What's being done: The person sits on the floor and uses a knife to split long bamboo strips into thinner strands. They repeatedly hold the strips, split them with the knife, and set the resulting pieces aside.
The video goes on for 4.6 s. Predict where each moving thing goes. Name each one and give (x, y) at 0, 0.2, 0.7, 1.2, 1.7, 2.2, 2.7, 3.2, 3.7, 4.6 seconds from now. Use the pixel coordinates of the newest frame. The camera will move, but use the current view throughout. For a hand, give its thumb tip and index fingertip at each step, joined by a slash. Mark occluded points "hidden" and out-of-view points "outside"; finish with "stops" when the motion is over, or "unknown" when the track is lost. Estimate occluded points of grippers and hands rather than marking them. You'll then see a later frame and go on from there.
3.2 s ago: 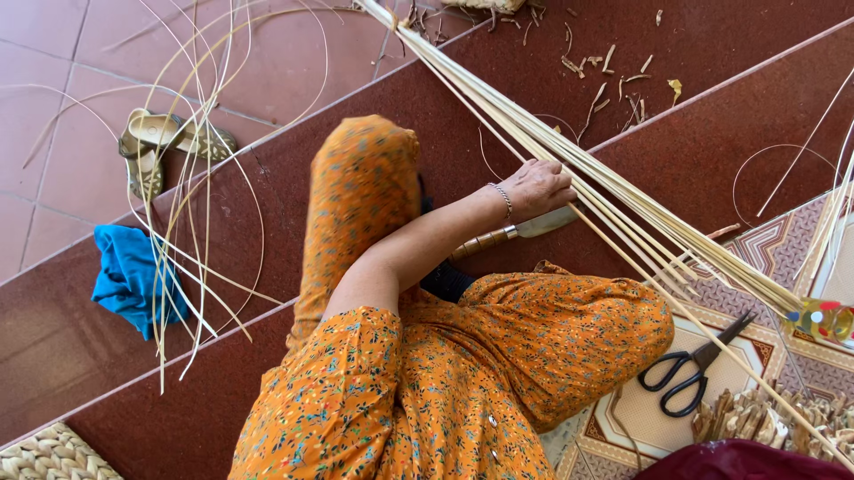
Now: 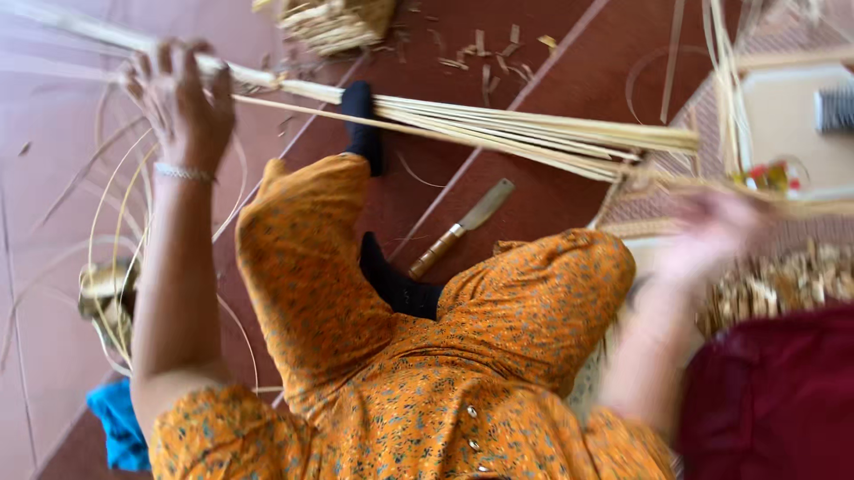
long bamboo strip: (427, 133) (428, 147) (349, 136) (301, 136) (354, 111) (320, 98) (301, 72) (303, 89) (294, 106) (280, 100)
black scissors: (671, 273) (671, 273) (671, 273) (671, 273) (656, 267) (681, 185) (555, 88) (547, 110) (537, 116) (640, 127)
left hand: (224, 77)/(218, 51) (447, 157)/(451, 118) (562, 185)/(566, 165) (483, 148)/(484, 146) (504, 111)/(506, 108) (522, 74)/(524, 67) (519, 66)/(511, 63) (520, 91)/(510, 89) (513, 94)/(507, 91) (488, 94)/(486, 93)
right hand: (728, 180)/(705, 187) (483, 162)/(484, 160) (364, 174)/(368, 175) (671, 237)/(667, 239) (628, 294)/(661, 287) (642, 215)/(632, 192) (536, 146)/(524, 101) (505, 152)/(516, 139) (503, 151)/(510, 138) (589, 157)/(640, 139)

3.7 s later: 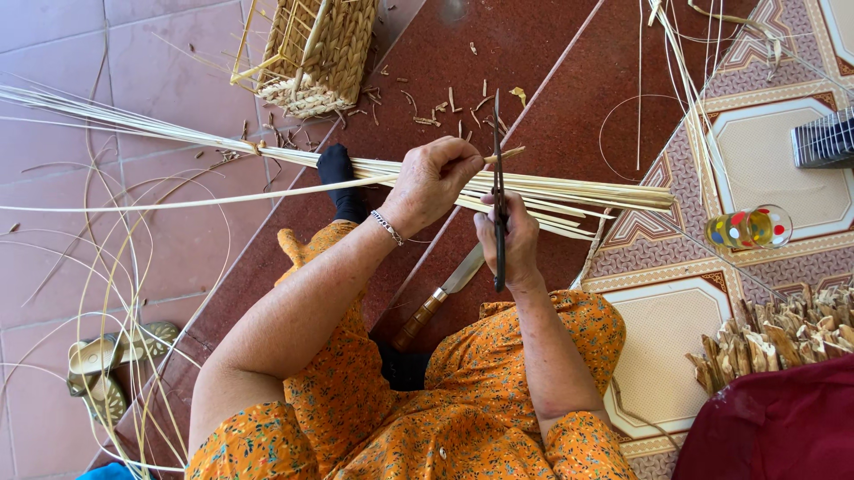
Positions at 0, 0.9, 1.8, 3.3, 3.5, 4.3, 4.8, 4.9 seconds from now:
long bamboo strip: (260, 196) (244, 194) (272, 207) (210, 205) (205, 206) (209, 196) (209, 204) (210, 208)
black scissors: (499, 197) (602, 210) (641, 351) stops
wooden-handled knife: (442, 293) (442, 293) (442, 293) (507, 220) (490, 232) (490, 246) stops
left hand: (480, 164)/(474, 160) (455, 166)/(453, 165) (455, 179)/(449, 177) (456, 193)/(454, 192) (450, 200)/(453, 200) (456, 217)/(452, 218) stops
right hand: (478, 214)/(485, 199) (567, 213)/(616, 193) (632, 301)/(639, 305) (528, 223)/(484, 171) (516, 237)/(465, 190) (515, 250)/(466, 208) stops

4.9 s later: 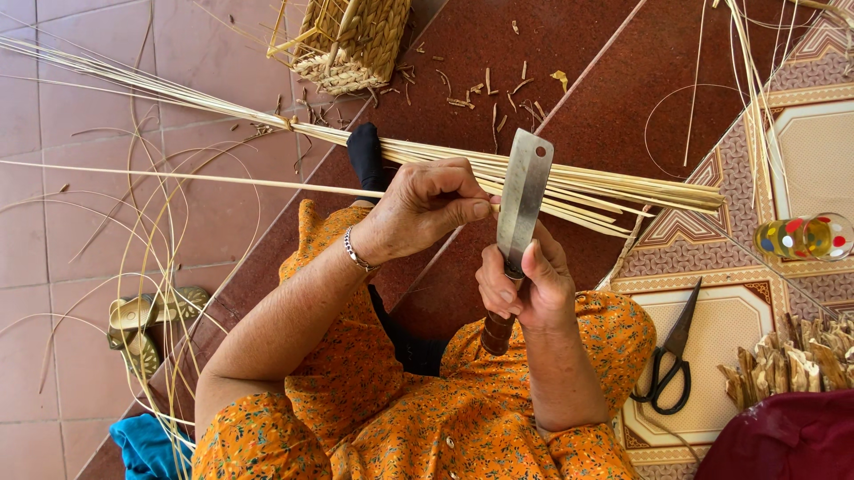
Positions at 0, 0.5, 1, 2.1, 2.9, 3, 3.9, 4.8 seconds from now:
long bamboo strip: (240, 180) (240, 188) (222, 195) (268, 202) (363, 201) (353, 194) (389, 189) (235, 52)
thin bamboo strand: hidden hidden hidden hidden hidden hidden (647, 167) (662, 152)
wooden-handled knife: (515, 240) (515, 236) (566, 235) (546, 235) (511, 241) (519, 235) (535, 212) (714, 209)
left hand: (488, 210)/(479, 209) (493, 214)/(486, 212) (504, 204)/(500, 198) (535, 219)/(514, 218) (500, 213)/(486, 215) (496, 197)/(481, 181) (498, 145)/(491, 138) outside
right hand: (539, 245)/(495, 202) (543, 236)/(498, 205) (597, 231)/(523, 208) (579, 226)/(531, 238) (542, 229)/(499, 205) (553, 216)/(508, 204) (565, 187)/(523, 181) (750, 187)/(713, 176)

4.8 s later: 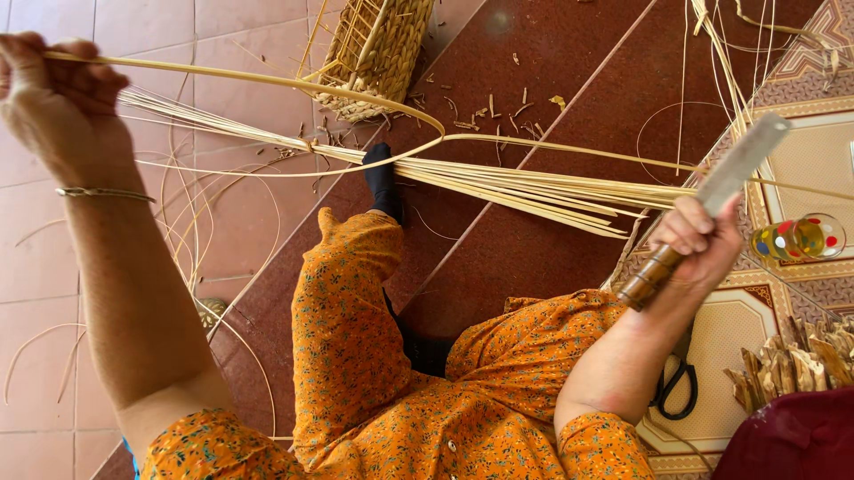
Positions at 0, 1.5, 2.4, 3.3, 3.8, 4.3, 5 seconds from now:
long bamboo strip: (267, 79) (518, 61) (296, 76) outside (611, 7) (642, 76) (568, 121)
thin bamboo strand: (654, 163) (678, 139) (705, 105) (757, 125) (741, 127) (725, 150) (748, 86)
wooden-handled knife: (705, 211) (553, 187) (798, 144) (594, 143) (538, 164) (520, 196) (606, 152)
left hand: (0, 46)/(41, 51) (550, 120)/(538, 125) (171, 67)/(201, 75) outside outside outside (510, 134)/(508, 136)
right hand: (739, 192)/(703, 182) (575, 167)/(538, 170) (842, 117)/(785, 131) (622, 120)/(575, 102) (559, 137)/(524, 124) (524, 153)/(500, 154) (639, 120)/(575, 123)

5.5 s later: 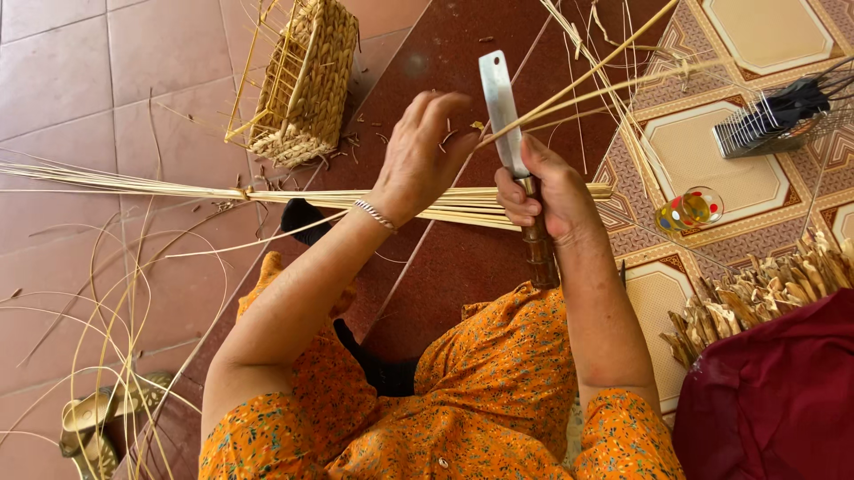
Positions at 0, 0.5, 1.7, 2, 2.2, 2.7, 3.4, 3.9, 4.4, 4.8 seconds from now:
long bamboo strip: (547, 104) (504, 56) (177, 218) (161, 223) (157, 191) (141, 198) (137, 194) (417, 119) (329, 107) (269, 99)
thin bamboo strand: (627, 84) (651, 65) (557, 117) (551, 114) (539, 112) (534, 138) (502, 91) (508, 127) (521, 88) (510, 82)
wooden-handled knife: (516, 169) (507, 173) (591, 138) (618, 127) (571, 132) (386, 214) (388, 178) (504, 175) (524, 150) (548, 117)
left hand: (473, 140)/(463, 105) (499, 99)/(489, 103) (89, 236)/(113, 236) (49, 266)/(73, 258) (65, 229)/(90, 221) (69, 221)/(98, 204) (302, 142)/(327, 146) (380, 112)/(421, 114) (411, 56)/(444, 67) (239, 88)/(278, 92)
right hand: (529, 134)/(499, 148) (512, 137)/(490, 149) (607, 106)/(572, 113) (643, 94)/(606, 100) (593, 115)/(547, 121) (387, 186)/(369, 197) (382, 154)/(371, 167) (501, 139)/(496, 172) (531, 109)/(510, 137) (565, 64)/(523, 89)

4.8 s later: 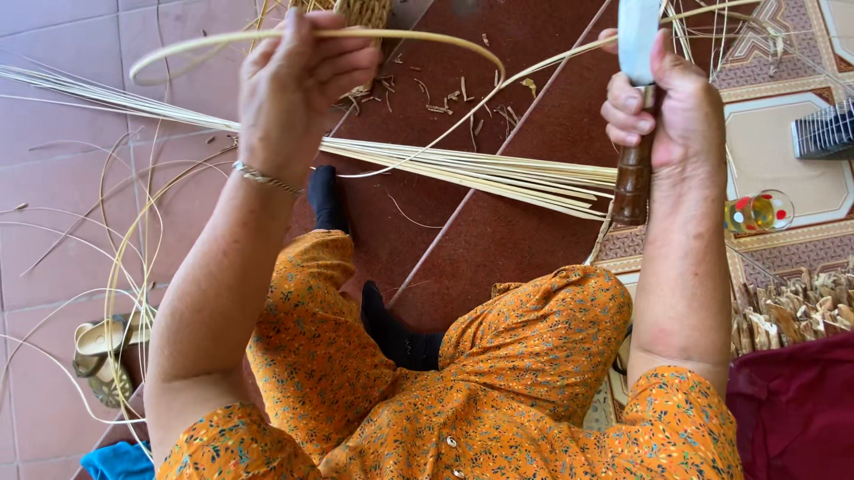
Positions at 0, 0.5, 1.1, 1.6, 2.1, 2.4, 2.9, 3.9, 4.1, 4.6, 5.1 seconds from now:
long bamboo strip: (320, 33) (180, 126) (131, 112) (142, 106) (104, 107) (66, 143) (23, 187) (88, 196) (69, 194) (47, 185) (10, 230)
thin bamboo strand: (600, 44) (614, 68) (578, 151) (568, 150) (560, 64) (568, 70) (522, 93) (529, 113) (527, 117) (525, 122) (535, 126)
wooden-handled knife: (636, 93) (670, 92) (517, 155) (433, 182) (437, 156) (416, 169) (457, 150) (399, 192) (407, 188) (409, 188) (447, 176)
left hand: (288, 15)/(332, 25) (109, 124)/(138, 123) (20, 120)/(58, 121) (23, 115)/(72, 112) (271, 116)/(261, 84) (389, 117)/(388, 103) (316, 113)/(334, 120) (201, 157)/(226, 163) (138, 164)/(167, 171) (107, 167)/(135, 169) outside
right hand: (678, 31)/(613, 54) (703, 56)/(658, 73) (533, 155)/(500, 131) (432, 161)/(418, 167) (431, 133)/(414, 141) (414, 143)/(403, 147) (461, 119)/(441, 129) (400, 168)/(388, 173) (408, 164)/(395, 169) (413, 167)/(402, 170) (452, 150)/(438, 155)

